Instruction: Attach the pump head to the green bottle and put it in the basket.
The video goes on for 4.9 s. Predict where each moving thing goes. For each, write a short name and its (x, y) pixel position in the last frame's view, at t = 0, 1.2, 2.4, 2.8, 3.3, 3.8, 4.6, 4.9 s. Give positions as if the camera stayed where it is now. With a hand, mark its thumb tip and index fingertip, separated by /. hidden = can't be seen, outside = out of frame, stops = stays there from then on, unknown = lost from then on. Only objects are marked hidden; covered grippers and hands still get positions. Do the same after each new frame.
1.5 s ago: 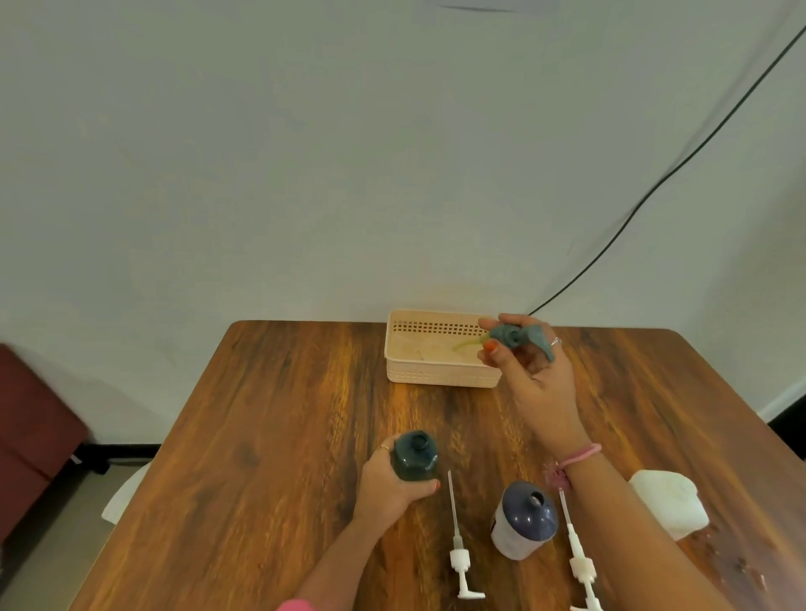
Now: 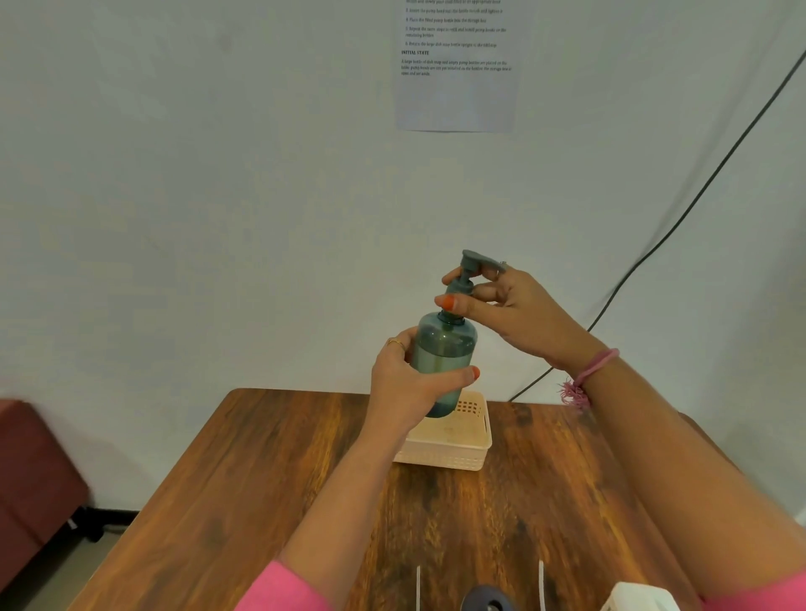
green bottle: (443, 362) (453, 359) (451, 365) (448, 369) (438, 369) (433, 372) (418, 370) (412, 371)
dark green pump head: (463, 282) (475, 285) (469, 296) (466, 299) (450, 300) (443, 306) (426, 315) (423, 323)
left hand: (477, 368)/(433, 326) (491, 367)/(443, 325) (487, 375)/(438, 334) (486, 376)/(438, 336) (475, 377)/(424, 336) (465, 386)/(420, 343) (438, 396)/(410, 350) (420, 397)/(404, 351)
right hand: (445, 299)/(441, 287) (454, 316)/(453, 294) (443, 322)/(450, 301) (437, 325)/(440, 305) (446, 325)/(439, 303) (431, 327)/(435, 309) (393, 379)/(419, 338) (385, 372)/(417, 341)

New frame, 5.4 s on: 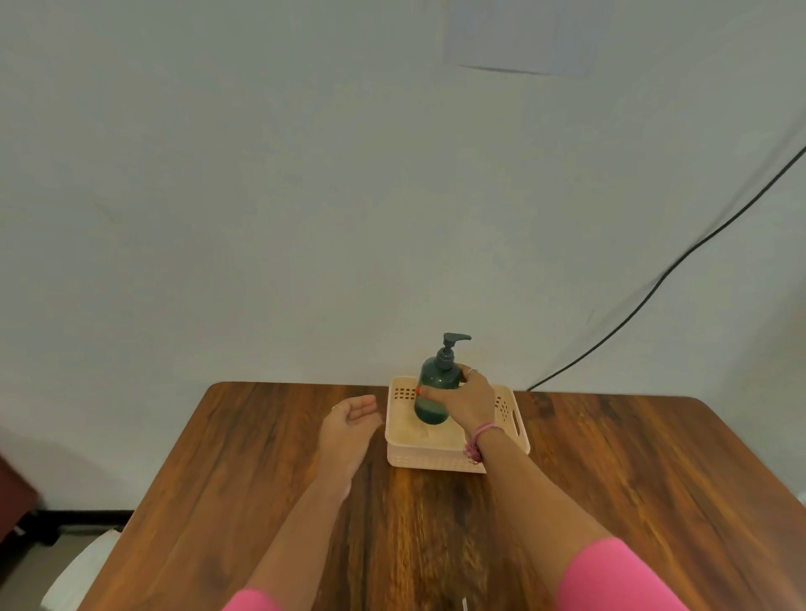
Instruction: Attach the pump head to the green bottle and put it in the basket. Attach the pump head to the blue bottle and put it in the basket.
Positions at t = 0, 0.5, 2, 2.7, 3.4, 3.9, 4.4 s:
green bottle: (436, 389) (416, 414) stops
dark green pump head: (447, 349) (425, 387) stops
white pump head with short tube: hidden hidden outside (614, 578) (716, 484) (805, 385) (759, 348)
left hand: (379, 416)/(373, 397) (362, 417)/(360, 402) outside/(485, 610) outside outside/(557, 588) (669, 588)/(593, 486) (728, 486)/(633, 397)
right hand: (417, 385)/(446, 364) (400, 415)/(422, 403) outside (632, 610)/(621, 570) (739, 504)/(720, 465) outside/(804, 360) (779, 362)/(740, 326)

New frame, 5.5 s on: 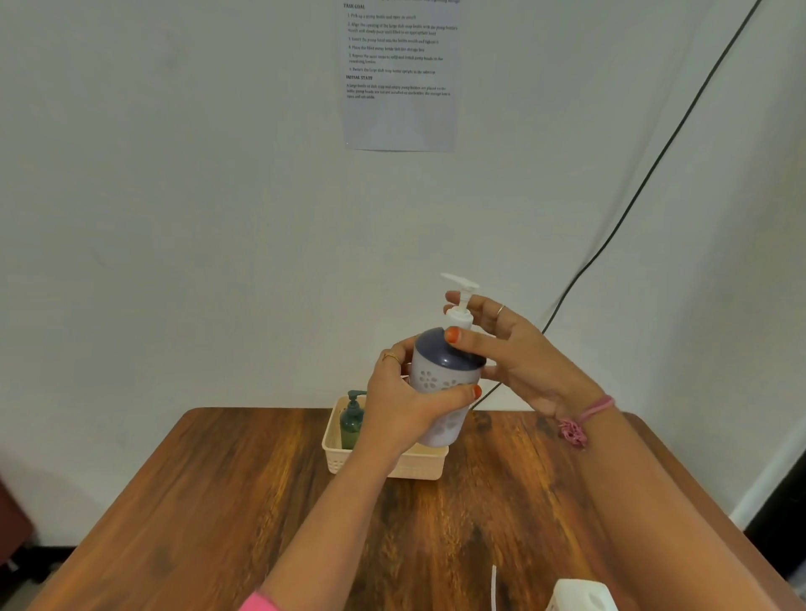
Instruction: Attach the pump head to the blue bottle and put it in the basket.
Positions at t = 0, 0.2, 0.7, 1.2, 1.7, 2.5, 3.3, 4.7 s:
blue bottle with pale label: (445, 382) (442, 379) (434, 379) (429, 380) (421, 382) (404, 382) (411, 417) (413, 432)
white pump head with short tube: (460, 314) (458, 313) (446, 313) (442, 316) (430, 320) (408, 343) (414, 396) (413, 408)
left hand: (472, 385)/(423, 337) (469, 385)/(420, 335) (459, 382)/(412, 334) (457, 388)/(411, 336) (450, 387)/(404, 343) (411, 399)/(385, 363) (350, 418)/(349, 405) (416, 549)/(420, 531)
right hand: (451, 335)/(444, 305) (438, 333)/(438, 312) (431, 329)/(428, 306) (417, 336)/(417, 320) (411, 331)/(409, 320) (390, 382)/(417, 349) (400, 424)/(421, 400) outside/(463, 595)

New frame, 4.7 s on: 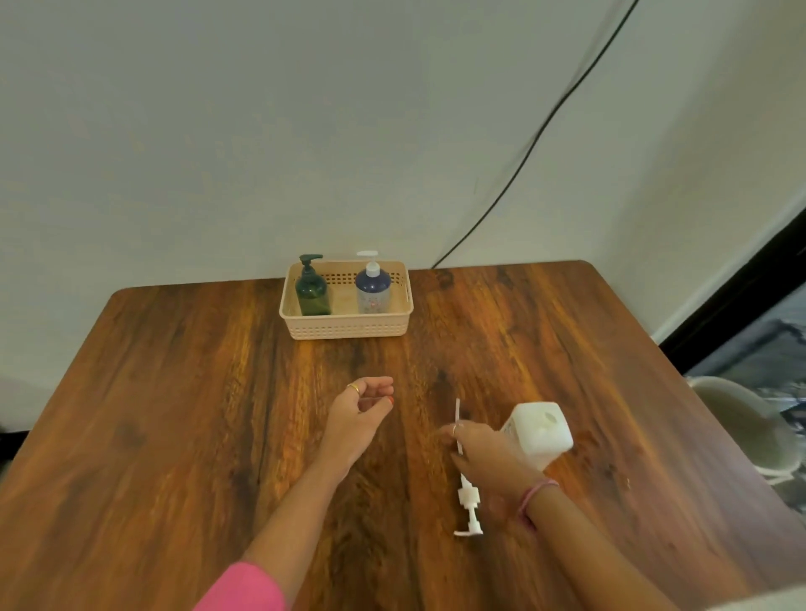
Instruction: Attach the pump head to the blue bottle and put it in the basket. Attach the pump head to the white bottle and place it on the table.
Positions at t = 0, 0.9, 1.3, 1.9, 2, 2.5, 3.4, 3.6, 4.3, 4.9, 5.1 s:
square white bottle: (538, 433) (538, 433) (549, 446) (526, 439) (513, 424) (464, 360) (440, 240) (429, 234) (415, 232) stops
white pump head with long tube: (469, 496) (539, 423) (625, 332) (651, 277) (647, 250) (587, 158) (463, 136) (452, 131) (439, 138) (429, 139) (427, 140)
left hand: (389, 398)/(393, 382) (459, 425)/(453, 397) (553, 473)/(513, 399) (528, 445)/(496, 392) (520, 432)/(487, 380) (477, 358)/(435, 299) (463, 239)/(417, 176) (454, 231)/(407, 161) (441, 229)/(398, 166) stops
right hand: (452, 445)/(434, 427) (536, 432)/(533, 404) (612, 340)/(616, 316) (627, 275)/(632, 249) (626, 251)/(628, 226) (551, 163)/(562, 138) (438, 152)/(441, 127) (436, 157)/(431, 139) (423, 158)/(414, 138) (413, 160)/(403, 145) (422, 166)/(418, 130)

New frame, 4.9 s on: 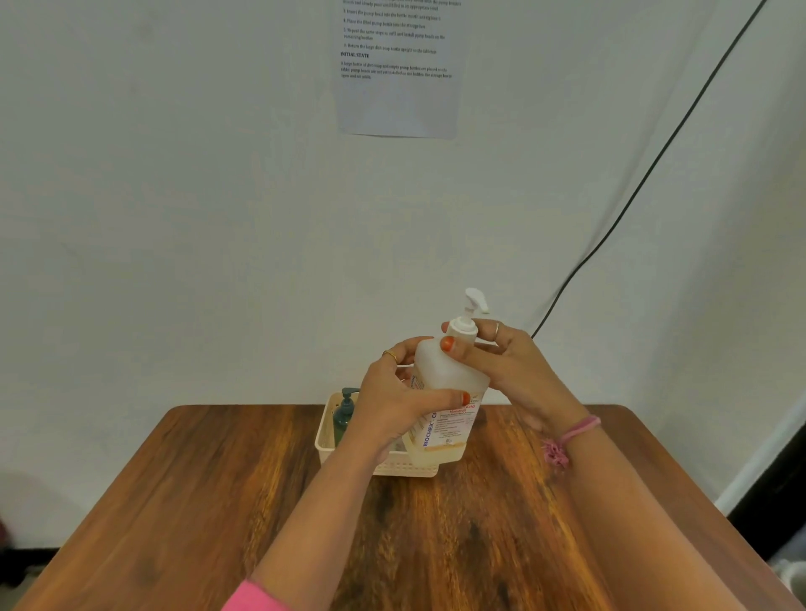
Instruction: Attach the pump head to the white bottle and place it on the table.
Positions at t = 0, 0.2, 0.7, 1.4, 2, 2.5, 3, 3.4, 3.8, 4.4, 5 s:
square white bottle: (446, 397) (446, 396) (446, 400) (442, 397) (445, 406) (445, 407) (446, 406) (455, 409) (462, 414) (484, 419) (514, 406)
white pump head with long tube: (463, 325) (461, 324) (461, 329) (460, 324) (457, 331) (458, 332) (456, 333) (462, 338) (465, 341) (480, 363) (508, 372)
left hand: (469, 393)/(433, 340) (468, 392)/(433, 339) (469, 397)/(431, 343) (464, 392)/(426, 338) (467, 398)/(428, 344) (464, 400)/(424, 345) (462, 399)/(426, 346) (470, 407)/(434, 350) (475, 415)/(440, 353) (490, 425)/(449, 371) (495, 409)/(478, 382)
right hand: (450, 341)/(442, 323) (458, 343)/(455, 313) (438, 338)/(443, 314) (442, 333)/(447, 315) (436, 343)/(452, 326) (425, 345)/(449, 333) (434, 351)/(448, 328) (452, 362)/(450, 335) (452, 365)/(457, 340) (503, 411)/(493, 384) (519, 406)/(515, 388)

